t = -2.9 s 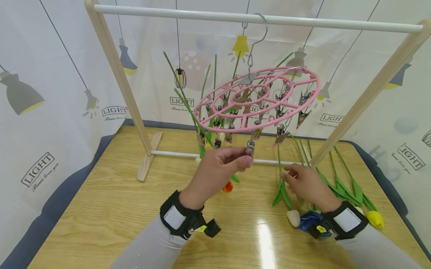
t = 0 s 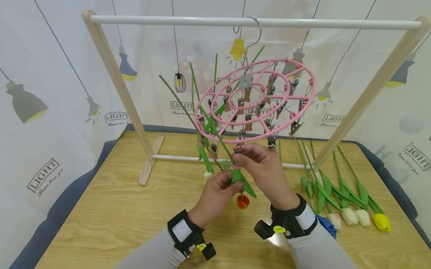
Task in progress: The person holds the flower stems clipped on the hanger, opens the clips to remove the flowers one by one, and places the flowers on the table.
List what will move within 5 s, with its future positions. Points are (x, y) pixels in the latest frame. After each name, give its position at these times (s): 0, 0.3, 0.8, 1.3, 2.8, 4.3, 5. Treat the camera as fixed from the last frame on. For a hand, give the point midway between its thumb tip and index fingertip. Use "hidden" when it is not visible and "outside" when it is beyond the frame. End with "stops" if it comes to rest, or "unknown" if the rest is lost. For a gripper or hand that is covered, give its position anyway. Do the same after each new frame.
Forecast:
orange-red tulip: (227, 152) (227, 152) (227, 154) (216, 162) (134, 164) (127, 176) (127, 176)
left hand: (242, 180) (243, 180) (242, 184) (229, 181) (137, 167) (168, 161) (222, 164)

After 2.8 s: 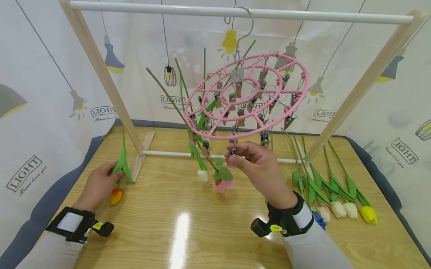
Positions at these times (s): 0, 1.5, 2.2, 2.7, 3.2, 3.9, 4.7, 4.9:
orange-red tulip: (123, 161) (114, 174) stops
pink rose: (200, 148) (200, 148) (203, 148) (203, 152) (202, 155) (205, 154) (211, 154) (212, 154)
left hand: (127, 164) (159, 158) (214, 161) (216, 161) (218, 165) (223, 171) (226, 176) (227, 176)
right hand: (230, 155) (230, 153) (230, 153) (230, 153) (236, 151) (220, 162) (221, 156) (222, 157)

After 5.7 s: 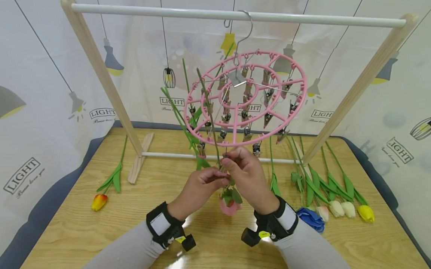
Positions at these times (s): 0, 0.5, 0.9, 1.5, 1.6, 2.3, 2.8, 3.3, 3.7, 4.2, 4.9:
pink rose: (218, 154) (218, 154) (216, 156) (212, 155) (210, 154) (178, 144) (132, 133) (118, 144) (123, 160) (121, 177) (122, 178)
left hand: (227, 178) (227, 180) (226, 182) (224, 180) (223, 179) (193, 166) (149, 151) (129, 153) (129, 162) (127, 173) (126, 176)

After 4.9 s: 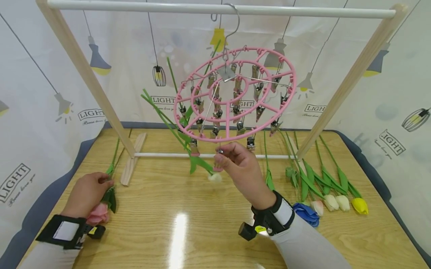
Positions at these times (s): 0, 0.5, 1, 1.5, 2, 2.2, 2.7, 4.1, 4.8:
pink rose: (110, 182) (114, 193) stops
white tulip: (186, 147) (186, 147) (186, 147) (188, 149) (188, 152) (188, 152) (188, 155) (207, 153) (209, 153)
left hand: (118, 178) (140, 157) (187, 156) (202, 158) (201, 161) (201, 162) (205, 167) (219, 174) (219, 175)
right hand: (218, 154) (218, 154) (219, 154) (220, 154) (221, 153) (222, 151) (214, 163) (219, 155) (222, 158)

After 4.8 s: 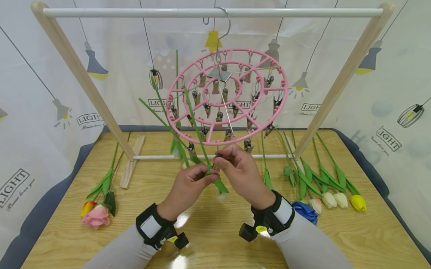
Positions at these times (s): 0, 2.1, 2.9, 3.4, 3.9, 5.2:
white tulip: (205, 153) (145, 147) (130, 164) (128, 172) (128, 173) (128, 177)
left hand: (216, 175) (160, 159) (136, 162) (133, 171) (135, 172) (192, 156)

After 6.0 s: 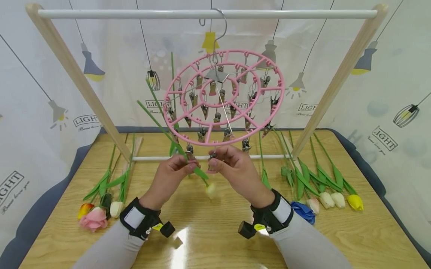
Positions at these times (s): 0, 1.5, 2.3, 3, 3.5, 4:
pale yellow tulip: (182, 152) (194, 160) (202, 160) (205, 161) (203, 162) (188, 156)
left hand: (196, 164) (208, 175) (213, 178) (214, 180) (213, 180) (202, 174)

